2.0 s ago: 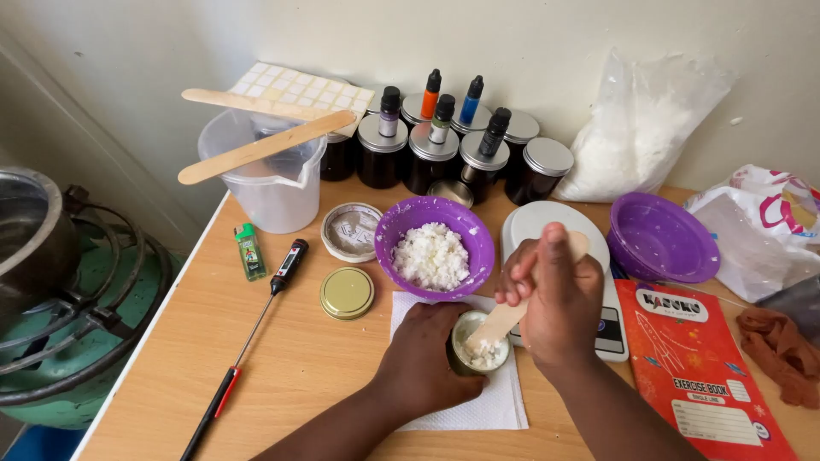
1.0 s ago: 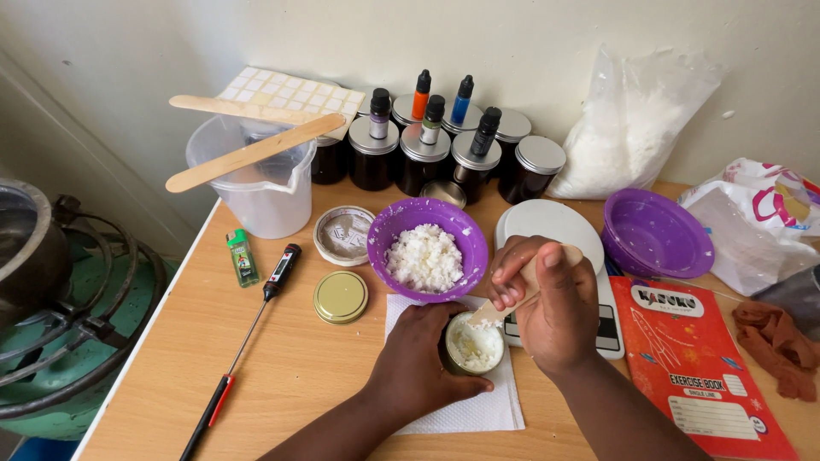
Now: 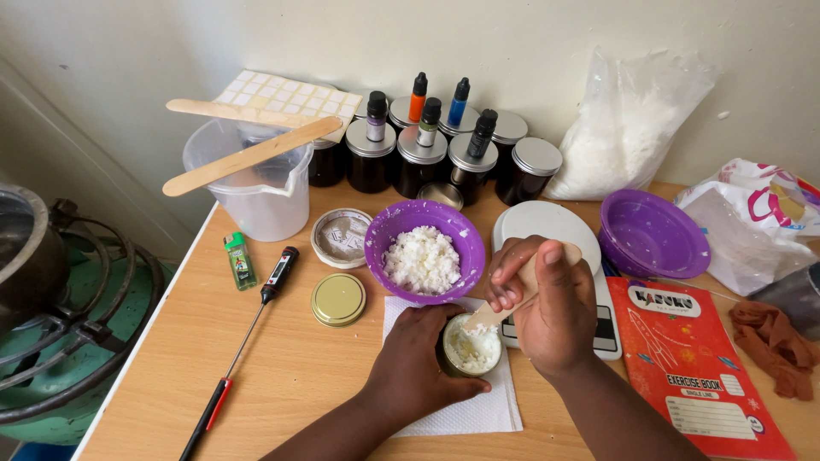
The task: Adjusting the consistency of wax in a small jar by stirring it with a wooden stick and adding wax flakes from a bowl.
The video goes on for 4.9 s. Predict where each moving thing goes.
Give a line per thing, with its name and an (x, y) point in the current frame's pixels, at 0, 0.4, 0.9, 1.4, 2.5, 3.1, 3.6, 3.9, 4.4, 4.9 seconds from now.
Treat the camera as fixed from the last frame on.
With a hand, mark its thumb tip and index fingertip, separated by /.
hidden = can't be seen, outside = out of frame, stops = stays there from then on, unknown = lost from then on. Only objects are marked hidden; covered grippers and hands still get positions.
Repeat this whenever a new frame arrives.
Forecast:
wooden stirring stick: (523, 287) (524, 286) (526, 286) (527, 286) (534, 292) (539, 292) (545, 292) stops
left hand: (486, 395)/(463, 315) (487, 394)/(463, 313) (486, 394)/(461, 310) (487, 393)/(462, 313) (487, 392)/(463, 312) (499, 393)/(466, 305) (266, 267)/(229, 267) (238, 298)/(216, 280) outside/(413, 460) unknown
right hand: (548, 246)/(501, 283) (548, 246)/(501, 283) (551, 243)/(504, 282) (555, 239)/(513, 224) (529, 250)/(529, 292) (534, 246)/(534, 290) (542, 241)/(536, 288) (547, 240)/(540, 284) stops

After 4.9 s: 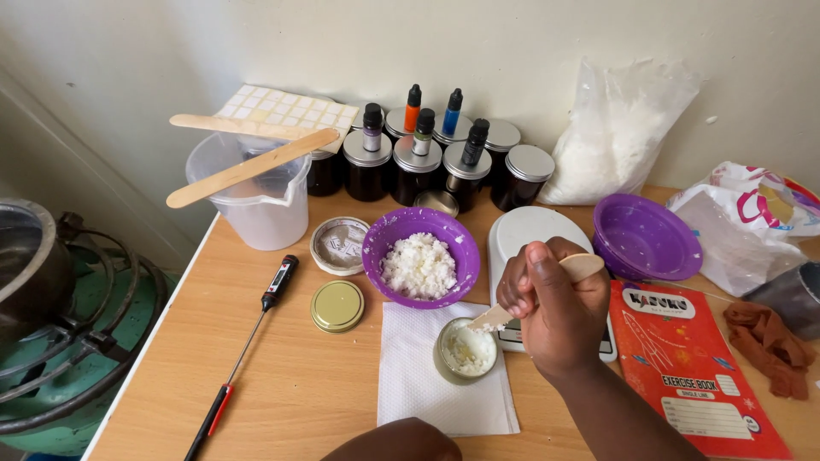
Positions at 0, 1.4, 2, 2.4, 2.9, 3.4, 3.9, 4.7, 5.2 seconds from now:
wooden stirring stick: (536, 293) (531, 293) (534, 297) (532, 300) (528, 302) (531, 301) (531, 305) (534, 288) (520, 331)
right hand: (533, 250)/(532, 290) (526, 251)/(526, 292) (525, 255)/(528, 295) (526, 258)/(528, 298) (526, 259)/(526, 300) (535, 256)/(525, 289) (558, 265)/(529, 304) (587, 247)/(552, 248) (576, 340)/(527, 334)

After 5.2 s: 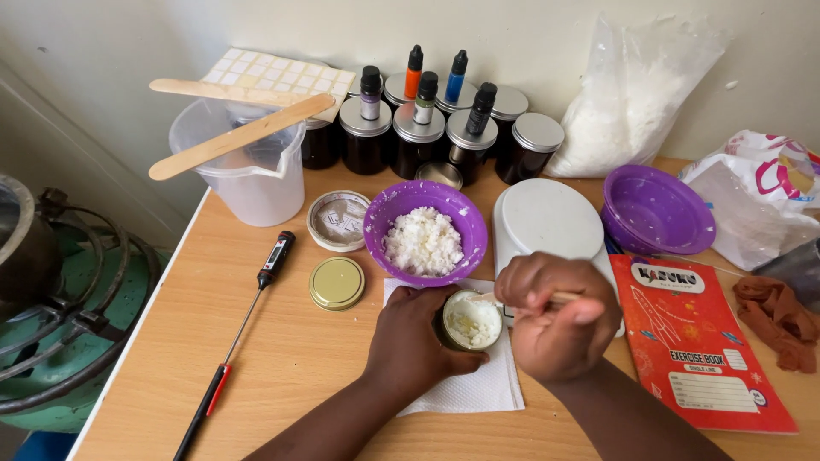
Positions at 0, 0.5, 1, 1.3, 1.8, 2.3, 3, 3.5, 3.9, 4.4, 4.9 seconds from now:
wooden stirring stick: (528, 300) (509, 340) (521, 276) (527, 263) (550, 267) (543, 276) (521, 300) (519, 275) (514, 270) (530, 264) (538, 273)
right hand: (591, 308)/(534, 303) (522, 362)/(490, 342) (584, 252)/(536, 271) (597, 213)/(546, 244) (642, 222)/(572, 252) (616, 259)/(554, 275) (549, 313)/(507, 313) (569, 257)/(524, 275) (569, 239)/(524, 265) (558, 249)/(517, 274) (613, 238)/(555, 263)

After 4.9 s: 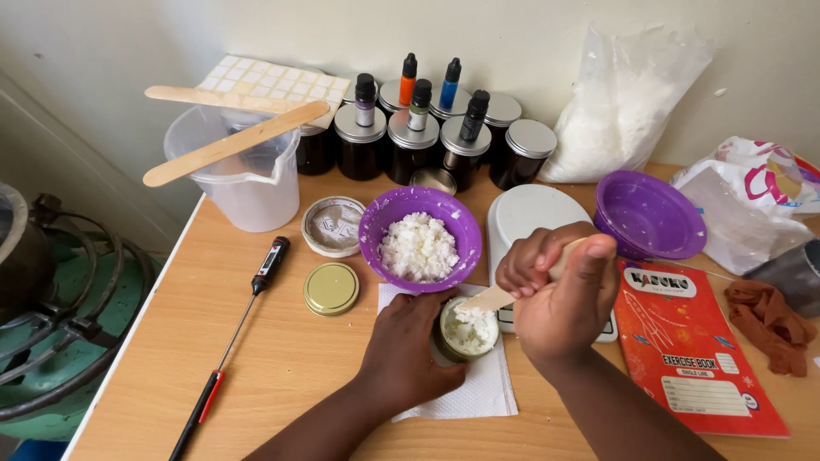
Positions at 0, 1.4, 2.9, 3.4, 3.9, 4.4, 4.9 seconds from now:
wooden stirring stick: (528, 279) (510, 271) (504, 344) (501, 288) (515, 274) (511, 273) (526, 288)
left hand: (463, 371)/(453, 295) (467, 375)/(456, 302) (467, 378)/(468, 306) stops
right hand: (601, 246)/(544, 270) (571, 231)/(527, 259) (500, 355)/(480, 335) (551, 267)/(511, 286) (582, 231)/(535, 256) (580, 213)/(531, 248) (595, 260)/(538, 288)

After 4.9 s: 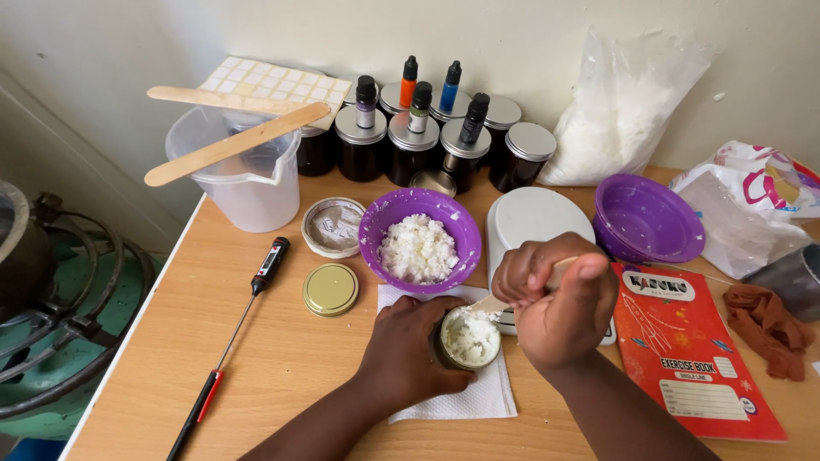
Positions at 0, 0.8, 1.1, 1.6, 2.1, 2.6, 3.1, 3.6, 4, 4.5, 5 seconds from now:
wooden stirring stick: (525, 289) (484, 378) (500, 313) (489, 292) (509, 279) (527, 286) (514, 310) (503, 336) (505, 282) (517, 274) (509, 332)
small glass jar of wax: (468, 339) (446, 337) (459, 337) stops
right hand: (593, 262)/(536, 289) (480, 396)/(462, 364) (511, 322)/(485, 315) (534, 257)/(499, 282) (574, 233)/(528, 263) (597, 260)/(538, 283) (556, 328)/(513, 323) (510, 346)/(489, 325) (564, 252)/(521, 274) (599, 232)/(542, 258) (530, 353)/(492, 339)

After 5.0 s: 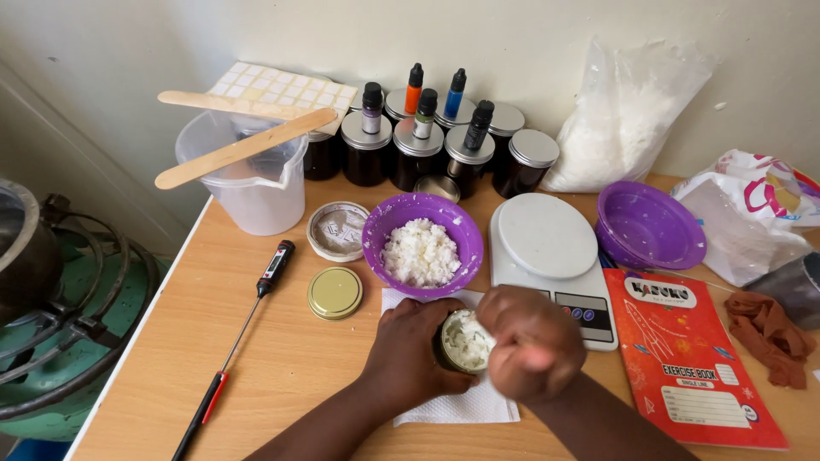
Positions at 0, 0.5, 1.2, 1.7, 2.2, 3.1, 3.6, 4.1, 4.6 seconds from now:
wooden stirring stick: (516, 336) (498, 302) (515, 281) (523, 290) (508, 356) (517, 279) (518, 278) (512, 288) (520, 288)
right hand: (539, 356)/(499, 343) (513, 303)/(490, 315) (572, 235)/(532, 261) (591, 263)/(538, 287) (520, 373)/(492, 354) (587, 244)/(539, 264) (583, 233)/(535, 261) (566, 257)/(522, 285) (585, 259)/(532, 286)

